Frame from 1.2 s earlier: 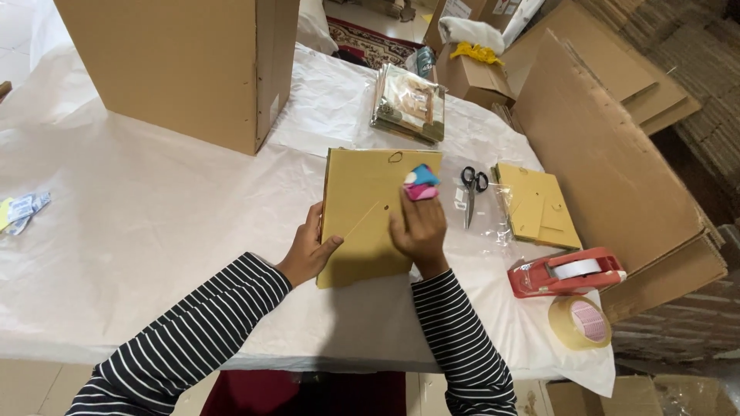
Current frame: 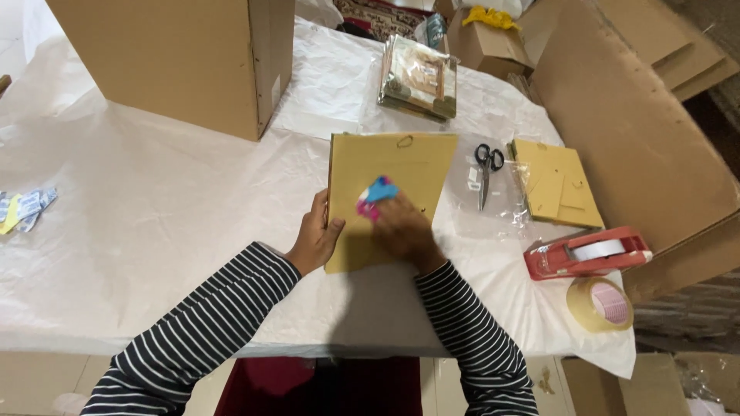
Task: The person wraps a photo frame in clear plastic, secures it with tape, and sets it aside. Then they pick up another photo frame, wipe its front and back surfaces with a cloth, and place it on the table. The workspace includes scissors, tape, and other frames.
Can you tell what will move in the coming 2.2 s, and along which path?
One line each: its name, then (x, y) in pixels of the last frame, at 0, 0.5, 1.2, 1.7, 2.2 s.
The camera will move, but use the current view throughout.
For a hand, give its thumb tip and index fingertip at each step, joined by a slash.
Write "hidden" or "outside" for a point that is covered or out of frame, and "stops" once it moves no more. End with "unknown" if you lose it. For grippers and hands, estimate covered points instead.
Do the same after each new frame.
blue, pink and white cloth: (377, 198) (377, 208) (407, 201) (454, 197) (405, 214)
right hand: (363, 223)/(370, 215) (372, 232)/(370, 220) (401, 214)/(401, 214) (454, 207)/(451, 212) (405, 225)/(398, 224)

